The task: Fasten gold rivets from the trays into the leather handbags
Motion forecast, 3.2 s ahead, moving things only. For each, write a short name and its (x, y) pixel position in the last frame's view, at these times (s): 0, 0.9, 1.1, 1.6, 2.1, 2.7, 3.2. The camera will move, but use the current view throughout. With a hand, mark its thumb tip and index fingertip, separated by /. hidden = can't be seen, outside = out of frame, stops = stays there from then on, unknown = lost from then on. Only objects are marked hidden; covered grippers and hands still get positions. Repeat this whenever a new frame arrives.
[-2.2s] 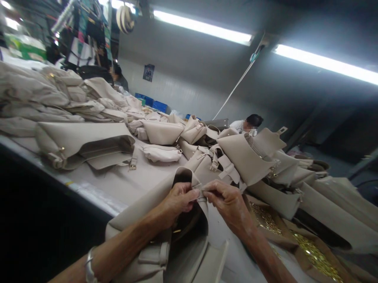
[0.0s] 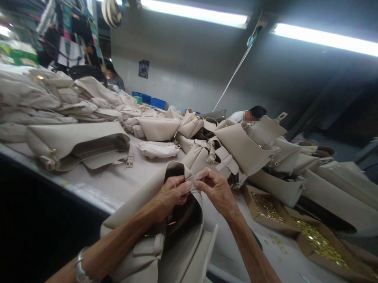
beige leather handbag: (162, 231) (162, 232) (162, 232) (162, 233) (162, 237) (162, 238) (162, 242)
right hand: (194, 182)/(199, 183) (194, 173)/(196, 179) (197, 179)/(200, 182) (194, 178)/(201, 187) (196, 181)/(203, 189) (201, 185)/(205, 190) (198, 188)/(207, 193)

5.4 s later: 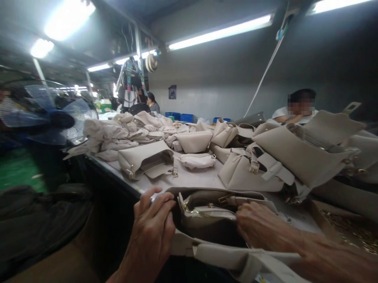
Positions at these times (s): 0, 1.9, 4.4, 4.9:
right hand: (240, 223)/(247, 239) (323, 193)/(314, 190) (281, 250)/(277, 251) (280, 252)/(276, 255)

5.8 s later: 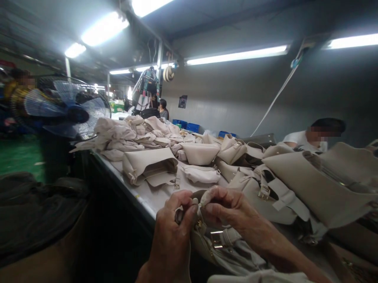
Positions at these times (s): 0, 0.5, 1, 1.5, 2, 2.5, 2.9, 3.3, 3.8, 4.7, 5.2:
beige leather handbag: (221, 244) (220, 241) (225, 243) (216, 252) (234, 254) (239, 240) (244, 244) (250, 247) (259, 254) (263, 260) (252, 259)
small gold rivet: (200, 206) (194, 201) (193, 209) (192, 217) (191, 224) (201, 224) hidden hidden hidden hidden hidden
left hand: (197, 203)/(193, 195) (195, 203)/(194, 202) (197, 204)/(196, 208) (169, 262)/(170, 223) (179, 221)/(182, 206) (190, 206)/(193, 197) (191, 203)/(192, 205) (196, 208)/(198, 208) (203, 212)/(204, 214) (208, 217)/(208, 217) (212, 217)/(210, 213)
right hand: (205, 206)/(206, 211) (198, 200)/(200, 207) (195, 200)/(198, 203) (194, 195)/(198, 200) (198, 225)/(195, 230) (206, 215)/(205, 217) (201, 220)/(199, 221) (201, 220)/(199, 222) (207, 224)/(205, 228) (210, 223)/(221, 231) (209, 217)/(221, 224)

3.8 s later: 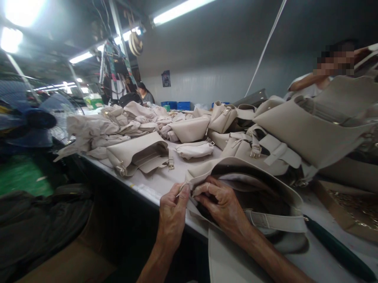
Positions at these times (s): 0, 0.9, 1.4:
left hand: (189, 185)/(194, 185) (195, 188)/(198, 187) (200, 187)/(200, 183)
right hand: (196, 195)/(193, 199) (199, 193)/(210, 198) (199, 187)/(211, 191)

